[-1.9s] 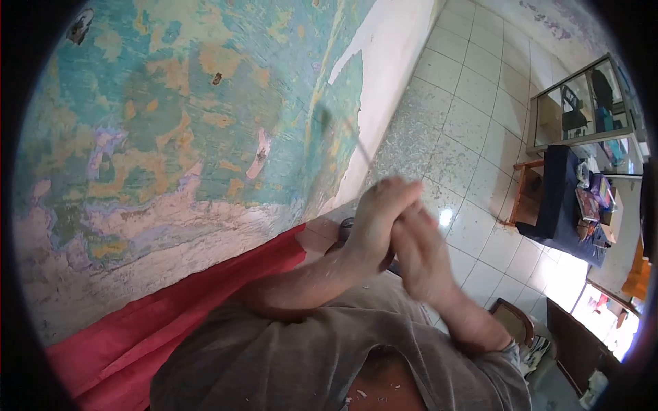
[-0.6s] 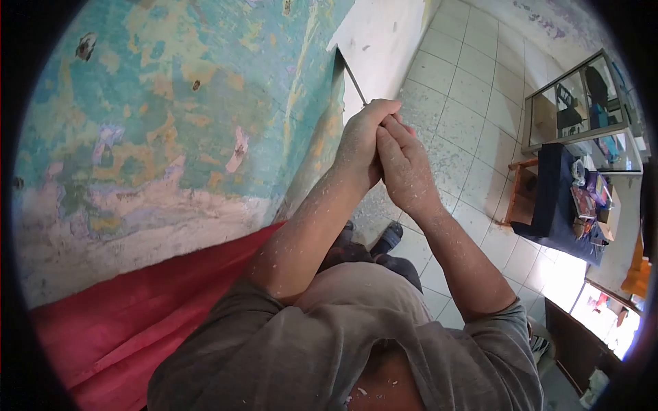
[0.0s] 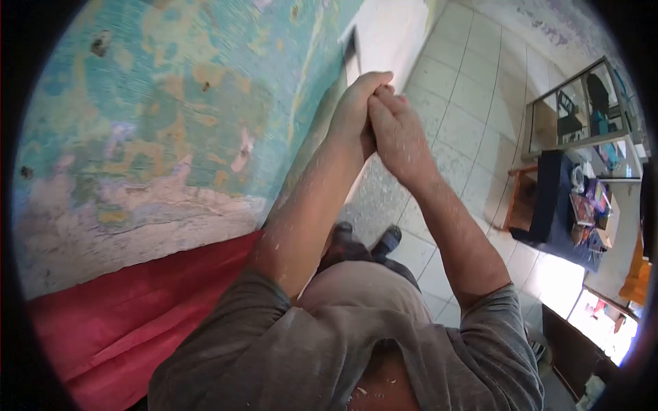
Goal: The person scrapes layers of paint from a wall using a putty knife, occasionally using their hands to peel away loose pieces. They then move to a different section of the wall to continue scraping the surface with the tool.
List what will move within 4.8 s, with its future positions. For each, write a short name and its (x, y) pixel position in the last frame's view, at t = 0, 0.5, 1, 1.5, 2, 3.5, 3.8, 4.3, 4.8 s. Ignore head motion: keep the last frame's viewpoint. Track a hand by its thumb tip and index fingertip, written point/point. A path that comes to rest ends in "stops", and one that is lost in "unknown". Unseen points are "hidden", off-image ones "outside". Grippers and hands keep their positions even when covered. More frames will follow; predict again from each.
metal putty knife: (361, 74) (381, 62) (372, 44) (353, 108) (382, 22) (348, 133) (310, 137) (296, 178) (326, 184)
left hand: (385, 69)/(387, 86) (374, 128)/(363, 99) (355, 29)/outside (298, 142)/(310, 104) (273, 136)/(288, 70) (211, 159)/(220, 78) (302, 226)/(303, 207) unknown
right hand: (374, 102)/(365, 96) (384, 105)/(390, 72) (380, 83)/(381, 45) (365, 150)/(358, 112) (380, 58)/(377, 33) (367, 169)/(354, 133) (326, 167)/(312, 124) (330, 209)/(300, 175) (353, 205)/(327, 176)

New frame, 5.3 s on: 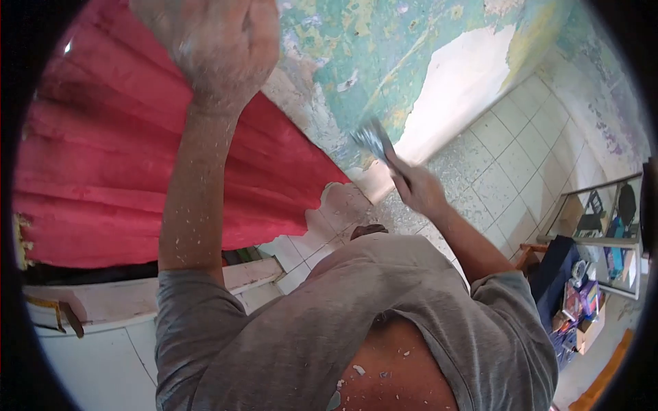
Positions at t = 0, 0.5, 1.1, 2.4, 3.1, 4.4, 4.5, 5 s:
metal putty knife: (385, 154) (383, 156) (406, 137) (359, 193) (355, 185) (357, 188) (358, 188) (362, 191)
left hand: outside (282, 54)/(223, 22) (364, 115)/(350, 60) (366, 193)/(364, 212) (367, 196)/(365, 212) (373, 200)/(370, 211) stops
right hand: (396, 180)/(392, 150) (378, 184)/(389, 168) (399, 158)/(406, 144) (346, 216)/(356, 201) (358, 207)/(350, 213) (364, 201)/(353, 209) stops

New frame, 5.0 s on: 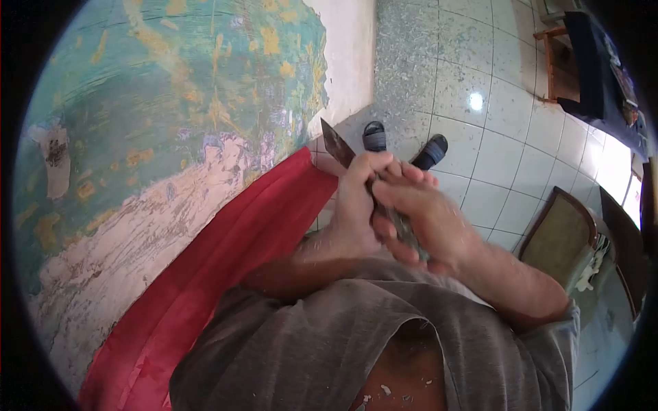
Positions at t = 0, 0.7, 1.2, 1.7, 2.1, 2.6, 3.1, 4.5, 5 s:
metal putty knife: (355, 164) (345, 164) (367, 154) (351, 128) (362, 119) (381, 115) (382, 129) (339, 120) (366, 152)
left hand: (382, 151)/(393, 173) (339, 131)/(382, 164) (336, 116)/(394, 129) (334, 112)/(379, 117) (351, 105)/(393, 94) (367, 101)/(403, 90) (354, 104)/(388, 90) (348, 116)/(365, 121) (378, 148)/(394, 145)
right hand: (375, 188)/(371, 200) (390, 208)/(376, 179) (399, 191)/(379, 166) (375, 141)/(365, 145) (399, 142)/(386, 142) (414, 124)/(399, 143) (405, 126)/(394, 146) (365, 132)/(358, 134) (383, 190)/(381, 165)

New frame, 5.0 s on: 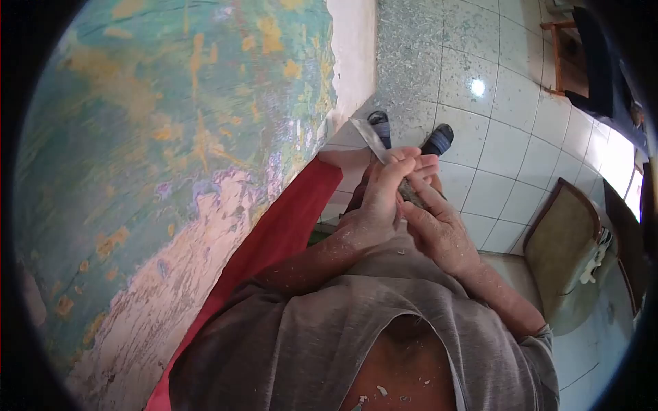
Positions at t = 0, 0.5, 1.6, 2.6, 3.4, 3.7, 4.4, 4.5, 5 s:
metal putty knife: (387, 161) (354, 134) (360, 124) (360, 116) (359, 135) (350, 163) (353, 164) (361, 142) (381, 165)
left hand: (401, 157)/(416, 152) (383, 132)/(380, 160) (387, 122)/(386, 145) (375, 110)/(377, 135) (384, 129)/(384, 156) (381, 148)/(381, 171) (381, 159)/(382, 182) (384, 135)/(383, 160) (407, 153)/(400, 186)
right hand: (408, 208)/(403, 175) (383, 184)/(381, 197) (392, 175)/(393, 177) (373, 150)/(377, 159) (394, 193)/(398, 196) (391, 211)/(393, 207) (386, 218)/(381, 216) (380, 194)/(376, 201) (408, 197)/(405, 218)

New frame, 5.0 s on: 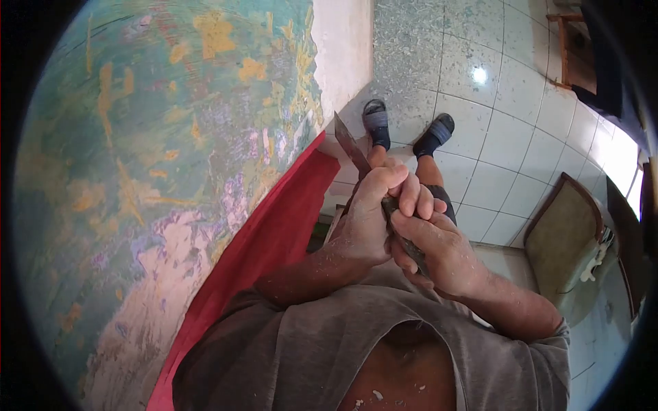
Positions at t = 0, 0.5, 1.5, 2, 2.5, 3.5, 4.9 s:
metal putty knife: (367, 172) (346, 120) (353, 131) (361, 108) (367, 120) (363, 154) (356, 151)
left hand: (399, 158)/(390, 197) (365, 114)/(364, 136) (377, 125)/(373, 146) (377, 107)/(376, 126) (373, 109)/(391, 127) (388, 151)/(386, 156) (376, 144)/(381, 147)
right hand: (399, 210)/(395, 234) (365, 141)/(367, 162) (377, 167)/(378, 169) (377, 137)/(380, 154) (392, 147)/(382, 153) (388, 186)/(384, 185) (387, 183)/(384, 178)

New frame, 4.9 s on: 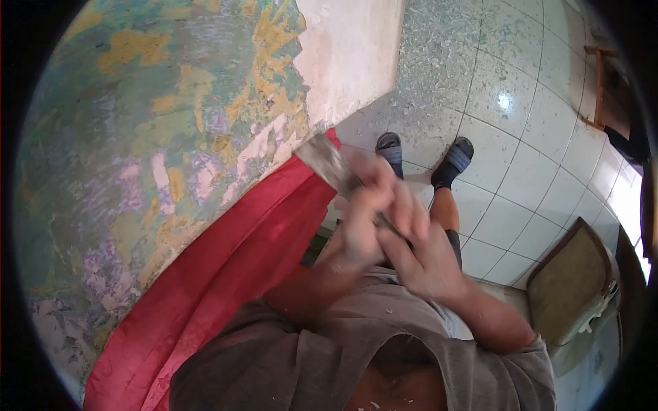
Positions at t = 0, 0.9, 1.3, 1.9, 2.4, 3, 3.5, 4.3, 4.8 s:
metal putty knife: (351, 185) (357, 184) (355, 179) (371, 188) (345, 116) (353, 168) (372, 186) (358, 115) (360, 161)
left hand: (381, 180)/(387, 185) (381, 171)/(390, 167) (385, 176)/(386, 161) (386, 172)/(386, 157) (375, 128)/(368, 119) (385, 170)/(383, 152) (388, 166)/(386, 148) (386, 126)/(383, 112) (392, 161)/(394, 143)
right hand: (387, 235)/(386, 224) (396, 237)/(386, 208) (392, 218)/(381, 200) (402, 224)/(389, 194) (387, 184)/(373, 160) (390, 216)/(377, 190) (403, 213)/(391, 194) (399, 181)/(387, 175) (405, 206)/(391, 182)

